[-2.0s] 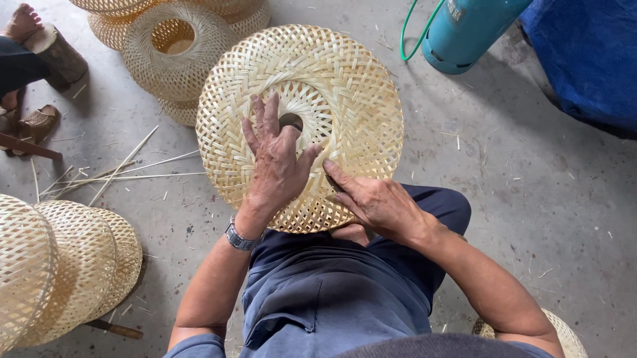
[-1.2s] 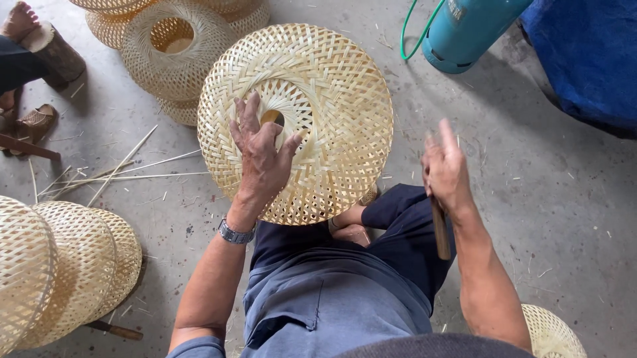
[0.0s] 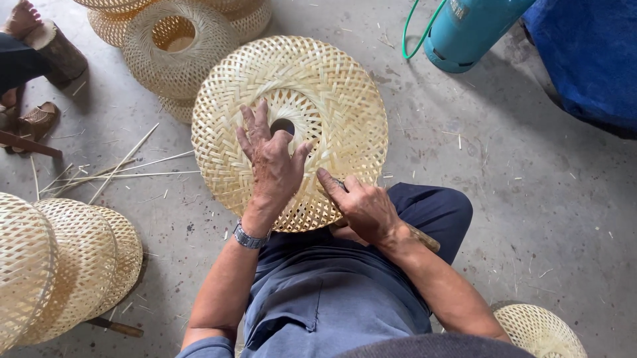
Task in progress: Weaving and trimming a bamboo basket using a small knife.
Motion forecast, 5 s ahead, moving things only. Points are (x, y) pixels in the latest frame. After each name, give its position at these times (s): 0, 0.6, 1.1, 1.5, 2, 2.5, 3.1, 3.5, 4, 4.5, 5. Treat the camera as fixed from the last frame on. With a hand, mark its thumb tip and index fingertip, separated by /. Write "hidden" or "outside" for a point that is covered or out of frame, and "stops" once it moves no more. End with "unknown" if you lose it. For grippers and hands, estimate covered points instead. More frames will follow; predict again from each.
round woven bamboo basket: (290, 132) (280, 116) (280, 116) (289, 126) (296, 136) (284, 117) (285, 128) (296, 132) (307, 127) (312, 126) (300, 122)
small knife with wooden handle: (388, 217) (417, 219) (434, 220) (445, 221) (410, 238) (362, 203) (400, 205) (424, 207) (404, 223) (392, 226) (378, 220)
left hand: (310, 147)/(292, 147) (299, 144)/(281, 144) (292, 139)/(273, 144) (279, 137)/(267, 142) (286, 138)/(273, 146) (306, 150)/(276, 146) (304, 153)/(276, 151) (292, 152)/(269, 150) (293, 151)/(274, 153) (297, 149)/(282, 151) (303, 150)/(277, 149)
right hand: (338, 230)/(320, 169) (335, 211)/(328, 183) (439, 165)/(447, 144) (477, 177)/(453, 182) (417, 184)/(408, 203) (337, 190)/(350, 144) (333, 184)/(327, 151) (420, 158)/(430, 133) (397, 173)/(402, 152) (390, 180)/(396, 156) (378, 194)/(396, 158)

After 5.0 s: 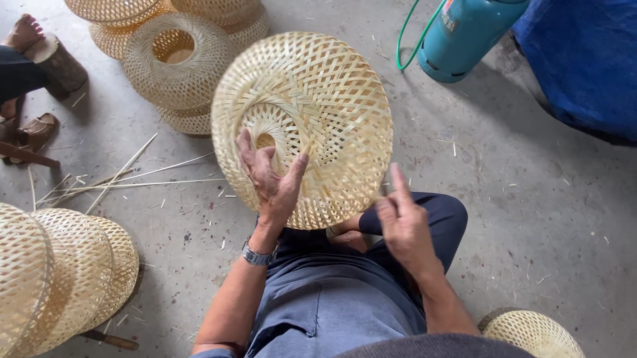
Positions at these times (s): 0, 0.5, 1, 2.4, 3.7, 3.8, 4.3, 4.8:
round woven bamboo basket: (302, 129) (278, 110) (279, 120) (288, 111) (299, 120) (299, 119) (289, 118) (290, 109)
small knife with wooden handle: (379, 225) (363, 219) (361, 221) (419, 213) hidden hidden (417, 203) (411, 209)
left hand: (305, 156)/(279, 156) (314, 161)/(278, 156) (316, 162)/(281, 158) (307, 162)/(267, 151) (306, 162)/(269, 153) (305, 162)/(268, 152) (267, 152)/(244, 148) (282, 157)/(247, 147)
right hand: (379, 199)/(396, 164) (334, 193)/(347, 151) (337, 197)/(338, 162) (371, 188)/(385, 144) (382, 176)/(383, 152) (387, 176)/(389, 151) (389, 181)/(404, 139) (355, 190)/(360, 141)

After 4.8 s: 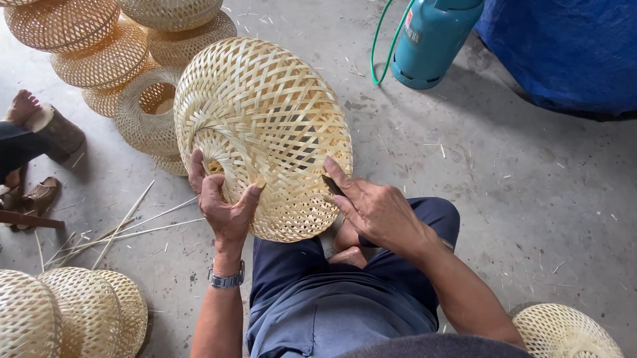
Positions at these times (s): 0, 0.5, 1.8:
round woven bamboo basket: (264, 138) (276, 167) (288, 161)
small knife with wooden handle: (386, 213) (409, 189) (417, 191)
left hand: (262, 184)/(230, 179) (257, 180)/(235, 175) (258, 172)/(246, 171)
right hand: (333, 203)/(326, 158) (358, 178)/(344, 156) (388, 163)/(394, 134)

